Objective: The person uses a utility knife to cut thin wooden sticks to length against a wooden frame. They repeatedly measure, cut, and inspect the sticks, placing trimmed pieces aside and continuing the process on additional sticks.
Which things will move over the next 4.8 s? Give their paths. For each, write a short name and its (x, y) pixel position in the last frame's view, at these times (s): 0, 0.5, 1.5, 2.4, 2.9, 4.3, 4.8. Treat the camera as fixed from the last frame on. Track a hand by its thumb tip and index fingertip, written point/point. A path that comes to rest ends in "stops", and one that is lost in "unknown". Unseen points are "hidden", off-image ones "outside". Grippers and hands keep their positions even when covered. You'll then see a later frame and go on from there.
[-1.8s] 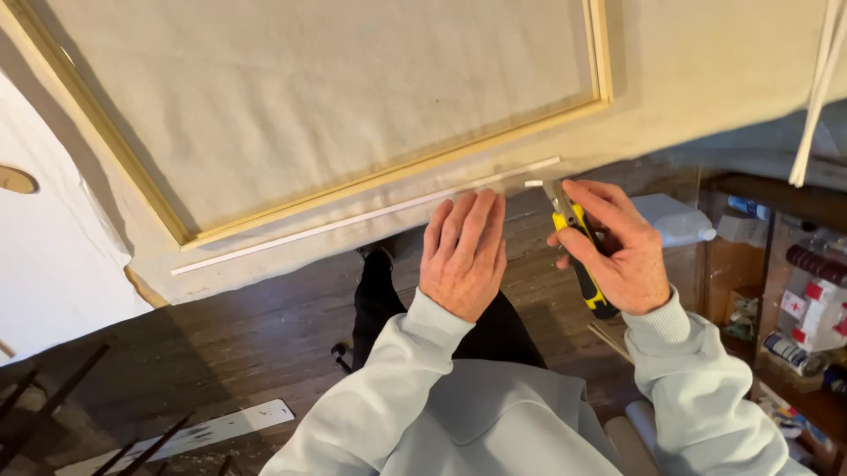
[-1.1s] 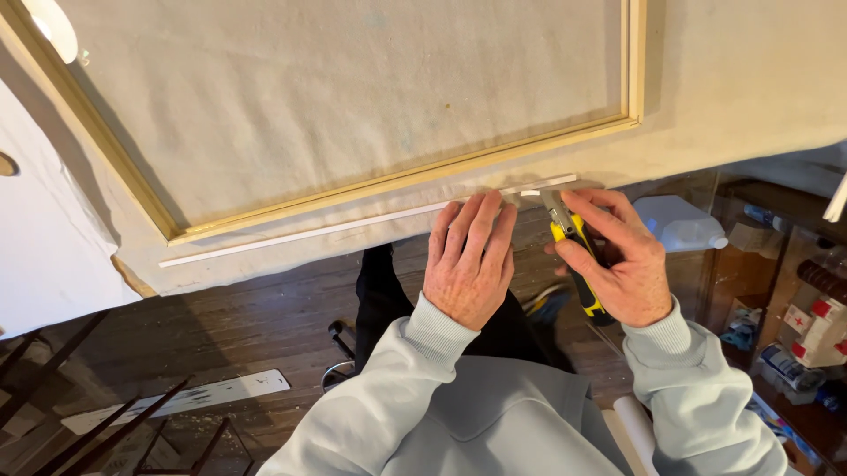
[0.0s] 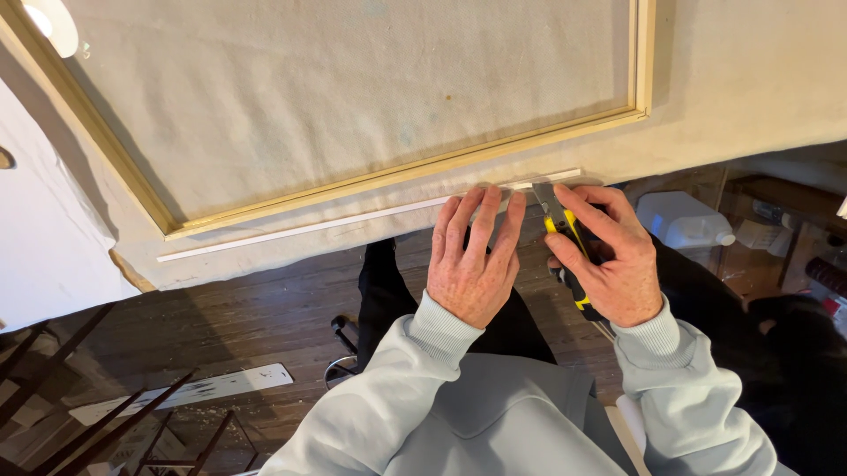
yellow and black utility knife: (566, 249) (565, 249) (567, 248) (598, 262) (600, 267) (112, 373) (99, 373)
left hand: (508, 228)/(523, 189) (517, 229)/(523, 185) (517, 220)/(522, 180) (519, 223)/(529, 183) (531, 233)/(531, 188) (67, 364)/(46, 351) (80, 361)/(57, 339)
right hand: (552, 235)/(559, 188) (551, 234)/(558, 187) (550, 233)/(560, 186) (587, 242)/(604, 195) (588, 248)/(602, 203) (109, 362)/(99, 328) (98, 360)/(89, 333)

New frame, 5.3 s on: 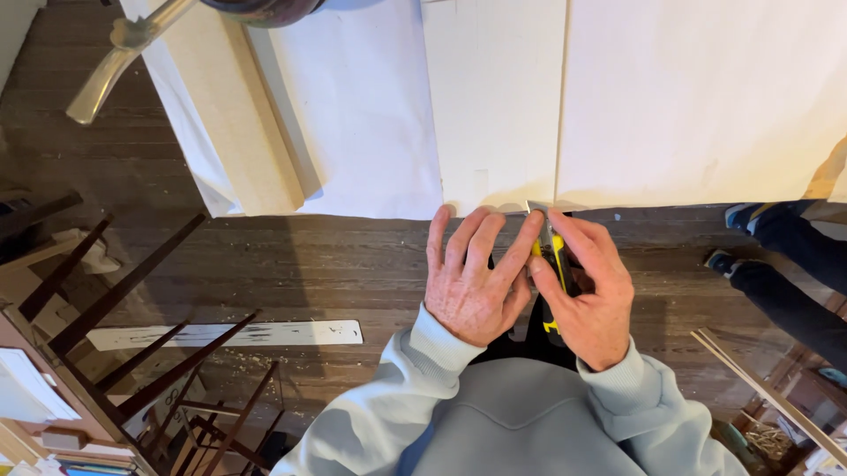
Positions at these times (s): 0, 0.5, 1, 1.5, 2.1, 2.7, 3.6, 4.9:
yellow and black utility knife: (551, 274) (550, 275) (552, 272) (561, 274) outside outside outside outside
small white tape piece: hidden hidden hidden hidden (846, 218) outside outside outside
left hand: (523, 256)/(543, 212) (520, 256)/(532, 205) (508, 255)/(527, 211) (514, 263)/(520, 218) (658, 289)/(665, 246) outside outside outside
right hand: (529, 260)/(549, 215) (531, 258)/(547, 214) (528, 268)/(543, 224) (532, 273)/(542, 230) (841, 291)/outside outside outside outside

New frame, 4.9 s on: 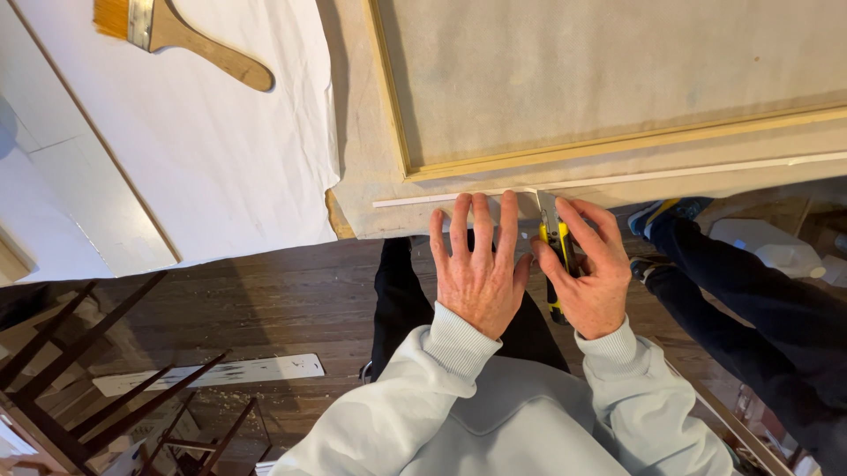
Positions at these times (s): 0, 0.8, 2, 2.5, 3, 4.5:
yellow and black utility knife: (556, 254) (556, 253) (519, 327) (207, 333) (200, 327) (191, 320)
left hand: (525, 248)/(514, 192) (508, 232)/(525, 187) (478, 261)/(493, 212) (162, 331)/(153, 310) (186, 307)/(164, 284) (194, 309)/(172, 279)
right hand: (534, 239)/(559, 198) (536, 240)/(561, 197) (515, 314)/(557, 281) (203, 319)/(198, 286) (196, 311)/(192, 281) (187, 318)/(170, 289)

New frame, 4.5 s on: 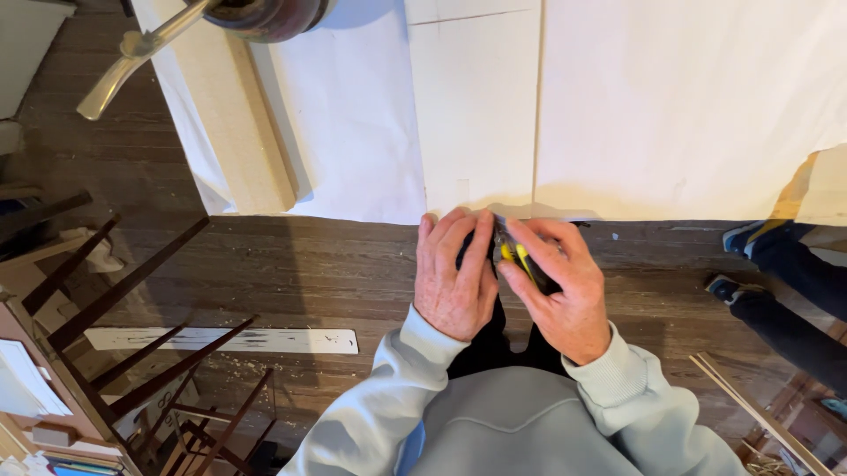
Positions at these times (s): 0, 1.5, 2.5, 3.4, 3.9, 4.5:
yellow and black utility knife: (524, 266) outside outside outside outside outside
left hand: (487, 254)/(492, 210) outside outside outside outside outside
right hand: (498, 264)/(507, 220) outside outside outside outside outside

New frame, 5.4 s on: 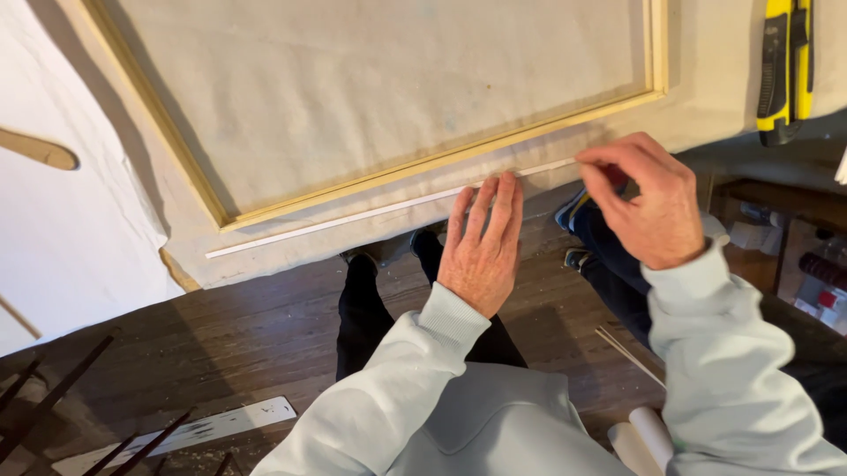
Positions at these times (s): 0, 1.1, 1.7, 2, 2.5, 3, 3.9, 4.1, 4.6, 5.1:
thin pale wooden stick: (408, 204) (408, 204) (408, 204) (408, 204) (408, 204) (408, 204) (408, 204) (405, 216) (444, 171) (451, 157)
left hand: (512, 229)/(514, 180) (457, 275)/(452, 223) (392, 273)/(362, 227) (384, 277)/(350, 233) (346, 281)/(311, 240) (324, 283)/(309, 243) (340, 270)/(320, 233) (328, 254)/(321, 228) (343, 203)/(349, 201) (348, 186)/(353, 179)
right hand: (587, 170)/(584, 160) (507, 197)/(509, 192) (455, 190)/(460, 185) (447, 190)/(456, 188) (345, 215)/(351, 211) (337, 226)/(343, 219) (375, 233)/(370, 216) (451, 218)/(441, 203) (512, 149)/(505, 149) (518, 147)/(510, 139)

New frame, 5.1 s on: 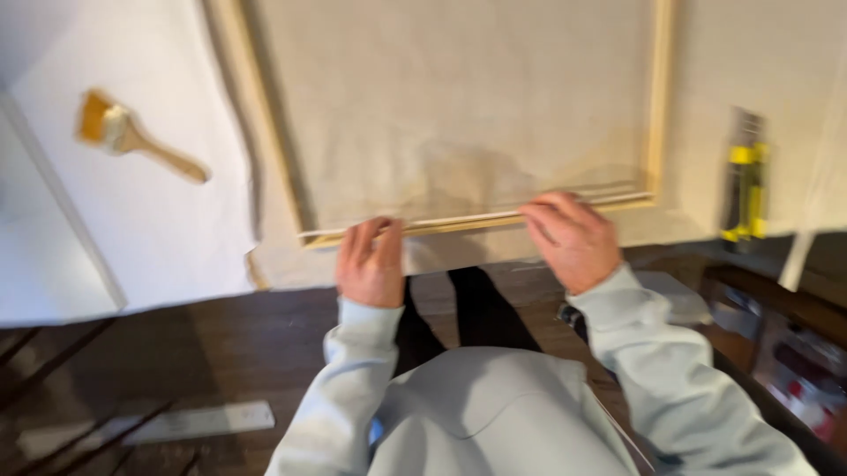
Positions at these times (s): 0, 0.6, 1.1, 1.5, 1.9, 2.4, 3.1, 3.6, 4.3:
thin pale wooden stick: (476, 217) (493, 208) (368, 366) outside outside outside outside outside outside
left hand: (398, 226)/(403, 222) (400, 229)/(404, 216) (360, 380)/(369, 305) outside outside outside outside outside outside
right hand: (529, 219)/(524, 212) (538, 207)/(530, 200) (354, 387)/(344, 374) outside outside outside outside outside (149, 415)/(139, 411)

